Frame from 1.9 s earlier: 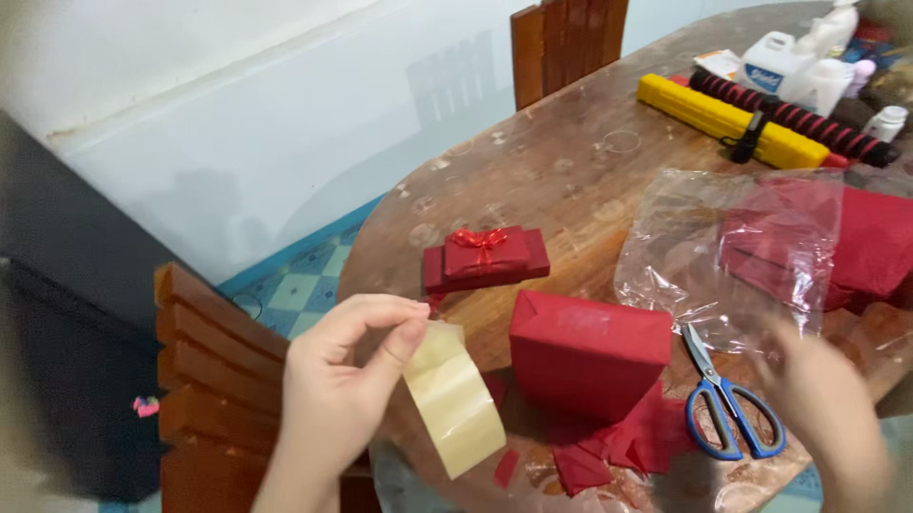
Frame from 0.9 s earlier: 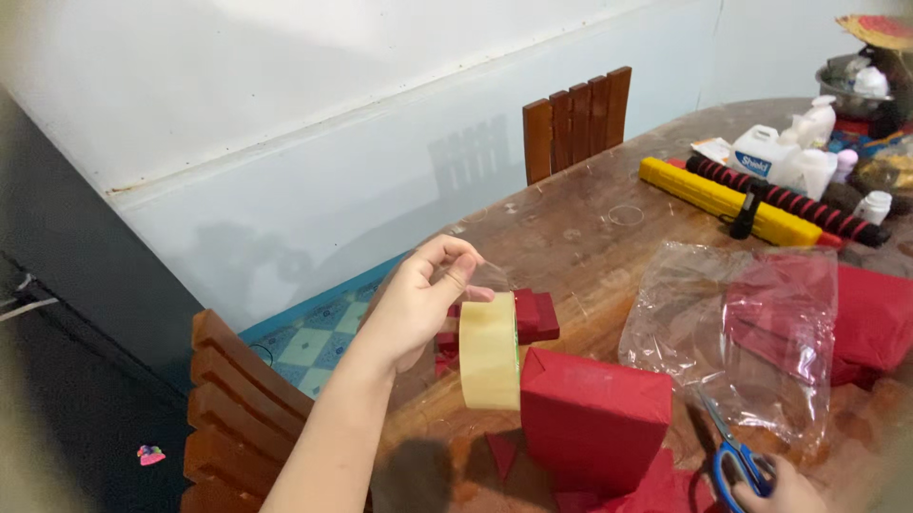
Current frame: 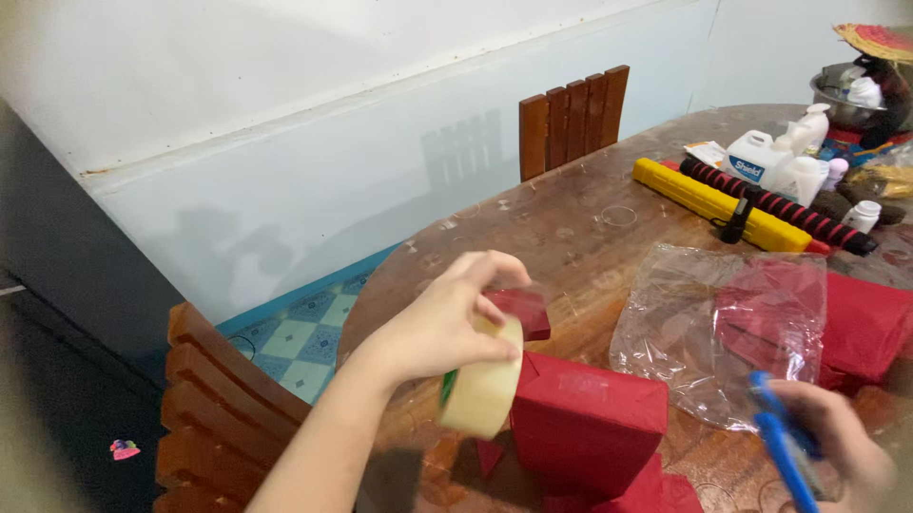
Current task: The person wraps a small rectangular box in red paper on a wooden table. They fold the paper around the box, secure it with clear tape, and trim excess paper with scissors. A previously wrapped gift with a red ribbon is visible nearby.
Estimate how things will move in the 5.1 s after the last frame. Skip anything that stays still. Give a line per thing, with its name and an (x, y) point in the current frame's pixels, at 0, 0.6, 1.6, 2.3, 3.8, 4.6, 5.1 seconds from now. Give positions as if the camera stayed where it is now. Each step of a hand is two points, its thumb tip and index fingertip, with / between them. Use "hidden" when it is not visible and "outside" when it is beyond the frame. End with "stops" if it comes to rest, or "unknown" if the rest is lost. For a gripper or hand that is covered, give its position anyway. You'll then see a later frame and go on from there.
roll of clear tape: (481, 382) (495, 429) (507, 438) (508, 439) (516, 440) stops
blue-handled scissors: (772, 413) (684, 440) (674, 425) (680, 427) (685, 434) stops
left hand: (510, 355)/(524, 285) (554, 408)/(595, 321) (567, 430)/(610, 339) (566, 435)/(619, 343) (572, 441)/(627, 347) (579, 443)/(637, 351) (578, 442)/(638, 350)
right hand: (772, 485)/(784, 397) (702, 506)/(681, 432) (709, 486)/(679, 420) (718, 494)/(698, 432) (720, 481)/(701, 434) (720, 484)/(703, 429) (729, 479)/(706, 429)

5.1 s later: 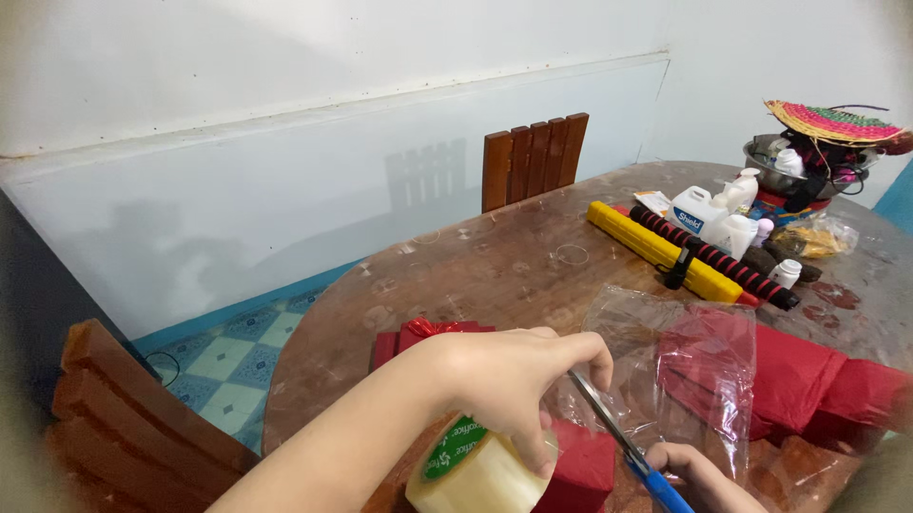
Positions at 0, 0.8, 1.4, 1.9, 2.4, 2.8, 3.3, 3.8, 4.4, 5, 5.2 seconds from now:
roll of clear tape: (479, 470) (445, 455) (314, 452) (374, 413) (392, 414) stops
blue-handled scissors: (638, 462) (675, 459) (702, 480) (675, 435) (642, 427) (635, 432) (661, 415) (689, 428) (702, 436) (728, 444) (667, 500)
small piece of clear tape: hidden hidden hidden hidden hidden hidden hidden (596, 460) (580, 443) (564, 427) (546, 394)
left hand: (539, 475)/(599, 383) (500, 435)/(565, 338) (370, 425)/(404, 389) (436, 393)/(455, 369) (427, 377)/(419, 334) (472, 420)/(487, 368) (535, 500)/(576, 448) (566, 470)/(584, 436) (581, 473)/(632, 471) (545, 424)/(585, 417) (523, 407)/(552, 391)
right hand: (673, 510)/(652, 460) (698, 492)/(684, 442) (694, 490)/(717, 441) (697, 503)/(708, 454) outside/(692, 448) outside/(649, 472) (605, 449)/(634, 425) (623, 471)/(657, 433) (625, 475)/(654, 434) (652, 487)/(684, 446) outside/(624, 506)

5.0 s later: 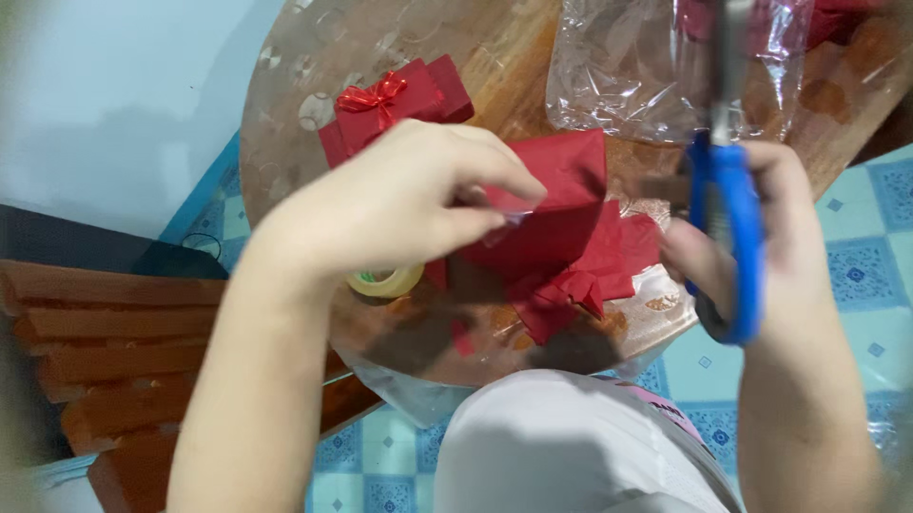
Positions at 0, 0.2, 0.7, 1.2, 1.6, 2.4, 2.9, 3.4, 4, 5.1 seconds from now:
blue-handled scissors: (720, 160) (645, 279) (571, 313) (566, 309) (564, 309) (732, 200) (665, 223) (613, 288) stops
small piece of clear tape: (511, 217) (464, 185) (502, 186) (509, 194) (505, 197) (470, 176) (452, 165) (457, 191) (465, 213) (439, 186)
small piece of clear tape: hidden hidden hidden hidden hidden (422, 225) (433, 270) (426, 302) (418, 330) hidden
left hand: (484, 223)/(537, 192) (435, 218)/(474, 176) (444, 217)/(498, 174) (446, 222)/(508, 183) (437, 223)/(507, 188) (390, 231)/(468, 130) (385, 226)/(413, 88) (375, 259)/(406, 106) (367, 283)/(414, 128) (389, 251)/(397, 206)
right hand: (653, 244)/(703, 168) (687, 401)/(630, 271) (652, 425)/(568, 324) (640, 416)/(566, 308) (617, 423)/(570, 310) (706, 261)/(735, 219) (652, 242)/(687, 221) (663, 155)/(673, 138) (476, 202)/(485, 206) (442, 168)/(451, 174)

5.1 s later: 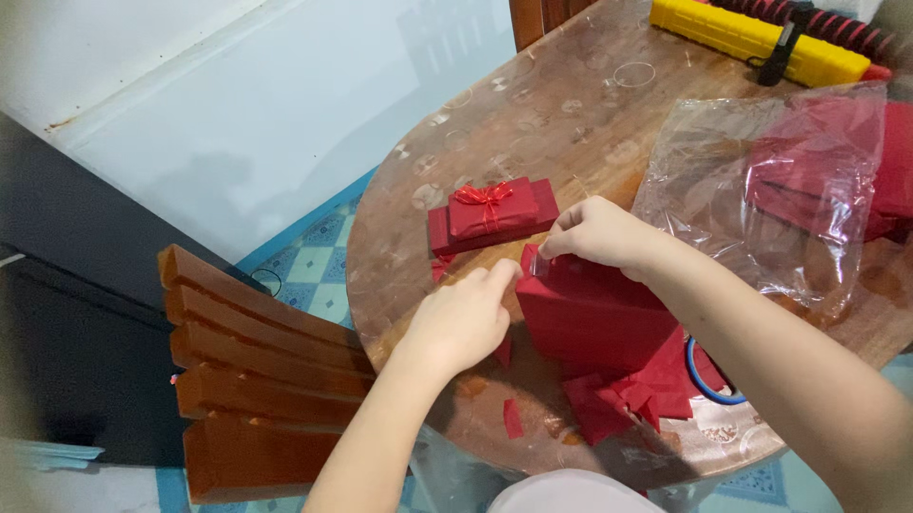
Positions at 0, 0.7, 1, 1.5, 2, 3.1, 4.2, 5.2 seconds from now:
left hand: (498, 307)/(511, 273) (500, 306)/(536, 268) (501, 306)/(539, 276) (497, 309)/(539, 274) (492, 314)/(540, 274) (481, 316)/(532, 279) (487, 325)/(525, 282) (534, 303)/(533, 211)
right hand: (546, 252)/(550, 257) (545, 253)/(555, 259) (544, 253)/(554, 255) (539, 261)/(562, 250) (540, 265)/(568, 234) (541, 265)/(557, 225) (532, 252)/(556, 222) (606, 321)/(596, 316)

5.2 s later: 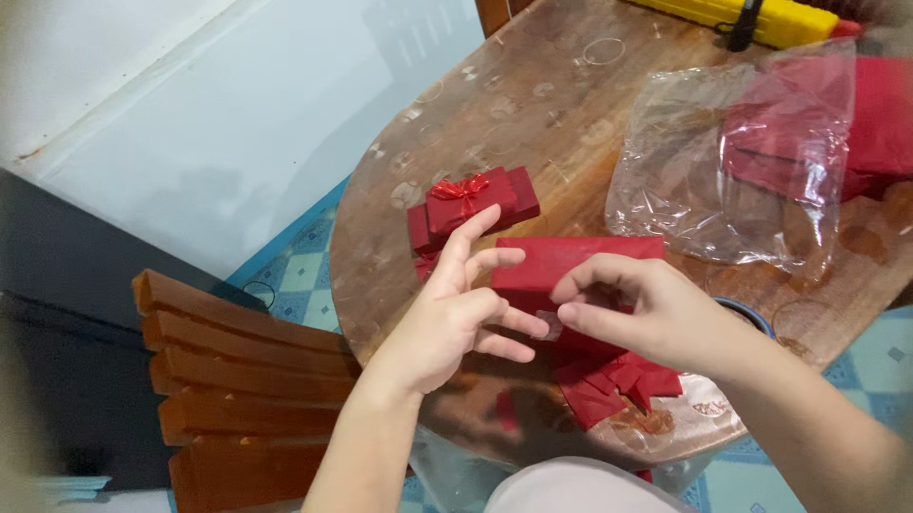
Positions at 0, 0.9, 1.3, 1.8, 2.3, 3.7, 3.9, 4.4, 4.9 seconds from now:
small piece of clear tape: (549, 325) (627, 288) (682, 236) (646, 261) (636, 264) hidden (637, 262) stops
left hand: (496, 302)/(491, 209) (556, 283)/(546, 205) (578, 295)/(584, 252) (616, 332)/(643, 277) (610, 334)/(656, 281) (602, 326)/(624, 276) (604, 326)/(627, 272) (600, 330)/(633, 271) (595, 336)/(641, 275)
right hand: (573, 313)/(565, 308) (637, 278)/(625, 283) (706, 230)/(697, 224) (665, 252)/(653, 257) (645, 254)/(643, 263) (642, 254)/(662, 243) (662, 227)/(684, 188) (627, 259)/(646, 192) (639, 235)/(643, 199)

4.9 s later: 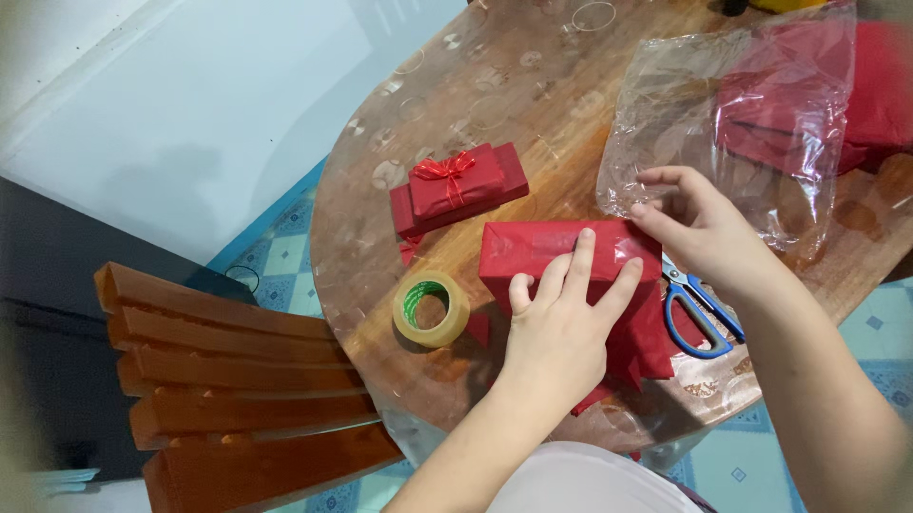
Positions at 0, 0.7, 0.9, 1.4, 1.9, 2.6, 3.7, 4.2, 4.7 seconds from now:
large box wrapped in red paper: (569, 268) (569, 267) (570, 269) (574, 278) (573, 283) (631, 198) (556, 260) (585, 286) (593, 283)
left hand: (584, 326)/(633, 263) (590, 326)/(647, 272) (588, 325)/(649, 276) (495, 309)/(492, 247) (520, 313)/(510, 267) (479, 319)/(428, 290) (517, 342)/(502, 282) (527, 355)/(520, 292) (482, 280)/(475, 227)
right hand: (631, 219)/(636, 180) (615, 242)/(621, 184) (620, 227)/(622, 185) (690, 289)/(698, 202) (618, 314)/(642, 249) (673, 266)/(671, 241) (663, 340)/(684, 285) (623, 354)/(627, 300) (716, 291)/(717, 213)

